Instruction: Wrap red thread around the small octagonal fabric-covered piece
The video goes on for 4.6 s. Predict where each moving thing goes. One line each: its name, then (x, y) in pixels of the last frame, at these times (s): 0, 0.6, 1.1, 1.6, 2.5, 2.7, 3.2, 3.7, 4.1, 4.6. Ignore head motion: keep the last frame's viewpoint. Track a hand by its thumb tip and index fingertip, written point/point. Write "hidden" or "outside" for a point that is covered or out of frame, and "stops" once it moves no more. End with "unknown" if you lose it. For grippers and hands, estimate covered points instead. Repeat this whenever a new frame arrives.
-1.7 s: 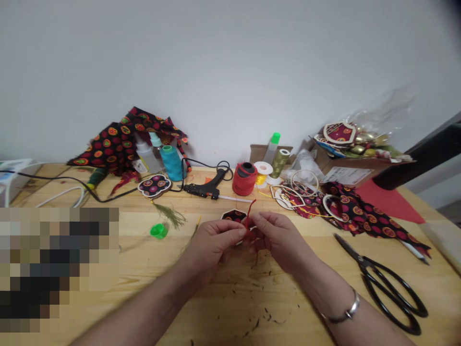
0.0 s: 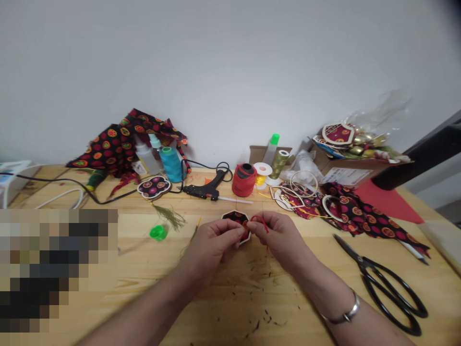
short red cord: (256, 222) (256, 225) (258, 223) (257, 225) (262, 221) (257, 228) (256, 226) (254, 229) (252, 231) (248, 228)
left hand: (248, 229)/(249, 235) (245, 230)/(247, 238) (246, 240)/(256, 239) (244, 242)/(253, 237) (234, 227)/(240, 232) (241, 233)/(244, 213) (244, 236)/(252, 224) (246, 233)/(250, 234) (247, 233)/(248, 238) (243, 229)/(245, 232)
right hand: (246, 224)/(251, 231) (251, 222)/(251, 229) (249, 221)/(253, 229) (249, 221)/(253, 230) (256, 214)/(261, 222) (250, 220)/(254, 230) (246, 225)/(248, 231) (245, 227)/(248, 230) (245, 228)/(247, 232) (249, 222)/(244, 235)

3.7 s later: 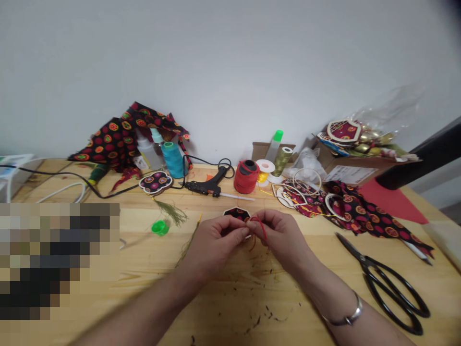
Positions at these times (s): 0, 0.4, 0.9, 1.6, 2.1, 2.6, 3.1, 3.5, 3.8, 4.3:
short red cord: (256, 226) (254, 227) (250, 224) (237, 225) (240, 226) (254, 223) (256, 223) (256, 222) (256, 222) (253, 228)
left hand: (249, 230)/(252, 231) (250, 230)/(250, 234) (245, 225)/(247, 229) (238, 220)/(239, 221) (242, 222)/(241, 226) (251, 230)/(252, 234) (251, 231)/(253, 233) (251, 230)/(252, 234) (251, 229)/(252, 233) (248, 225)/(250, 233)
right hand: (247, 223)/(251, 227) (247, 225)/(249, 228) (252, 218)/(246, 232) (238, 250)/(240, 261) (248, 224)/(246, 218) (246, 221)/(250, 227) (249, 221)/(252, 228) (249, 220)/(253, 227) (249, 220)/(251, 228) (247, 225)/(248, 227)

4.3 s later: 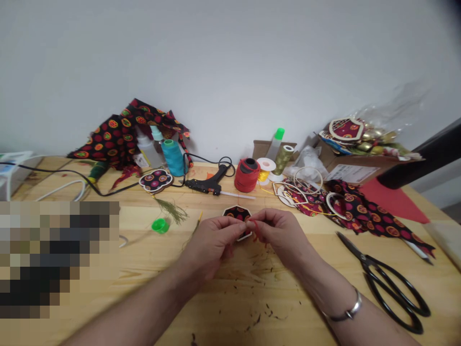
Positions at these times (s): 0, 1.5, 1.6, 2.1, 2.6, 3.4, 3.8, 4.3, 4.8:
short red cord: (254, 226) (263, 220) (264, 220) (261, 223) (257, 227) (253, 229) (251, 227) (244, 224) (238, 225)
left hand: (249, 223)/(250, 232) (254, 235)/(255, 240) (254, 235)/(255, 240) (243, 224)/(246, 207) (250, 230)/(257, 223) (249, 228)/(251, 232) (248, 226)/(249, 230) (244, 221)/(246, 225) (239, 218)/(240, 220)
right hand: (248, 223)/(249, 225) (255, 214)/(256, 221) (256, 213)/(259, 221) (252, 218)/(256, 225) (249, 221)/(252, 227) (248, 224)/(249, 227) (251, 222)/(246, 224) (247, 227)/(244, 232) (242, 241)/(243, 257)

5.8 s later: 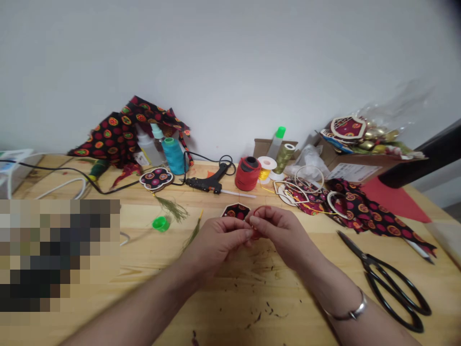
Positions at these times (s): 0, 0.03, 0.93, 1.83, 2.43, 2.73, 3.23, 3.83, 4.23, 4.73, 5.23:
left hand: (254, 229)/(254, 236) (254, 230)/(254, 237) (250, 224)/(251, 230) (251, 225)/(252, 230) (251, 223)/(250, 229) (251, 226)/(252, 232) (249, 233)/(257, 232) (250, 239)/(255, 236) (237, 222)/(245, 209) (242, 233)/(251, 208) (246, 231)/(256, 217)

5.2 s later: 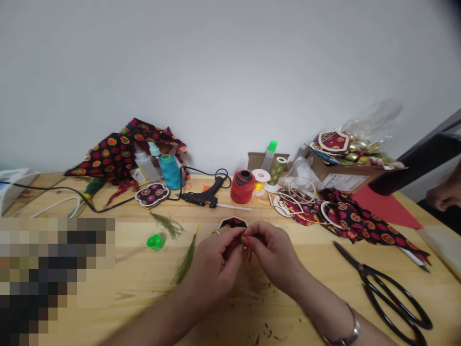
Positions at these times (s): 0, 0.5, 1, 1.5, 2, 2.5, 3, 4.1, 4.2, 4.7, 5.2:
short red cord: (246, 243) (248, 244) (252, 245) (242, 238) (234, 236) (236, 239) (239, 249) (238, 226) (239, 227) (243, 235) (246, 234)
left hand: (241, 246)/(251, 231) (242, 244)/(249, 245) (246, 243)/(250, 243) (240, 235)/(244, 237) (235, 231)/(236, 229) (240, 235)/(242, 235) (246, 245)/(248, 245) (245, 241)/(246, 247) (245, 241)/(246, 249) (248, 241)/(247, 250) (249, 242)/(249, 248)
right hand: (247, 238)/(244, 242) (249, 239)/(245, 242) (242, 237)/(247, 240) (247, 230)/(243, 239) (240, 252)/(243, 269) (251, 234)/(243, 235) (250, 242)/(238, 242) (239, 241)/(235, 242) (242, 240)/(237, 240) (246, 234)/(244, 240) (247, 233)/(246, 238)

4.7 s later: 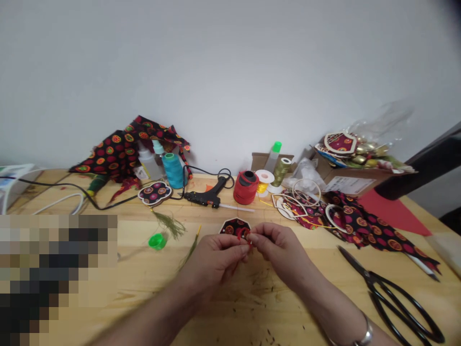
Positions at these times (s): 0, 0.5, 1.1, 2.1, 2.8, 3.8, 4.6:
short red cord: (246, 237) (249, 237) (254, 243) (257, 243) (258, 243) (260, 242) (256, 246)
left hand: (252, 244)/(251, 253) (252, 245)/(253, 251) (250, 241)/(251, 249) (247, 237)/(251, 241) (253, 249)/(253, 255) (240, 245)/(243, 227) (248, 245)/(254, 247)

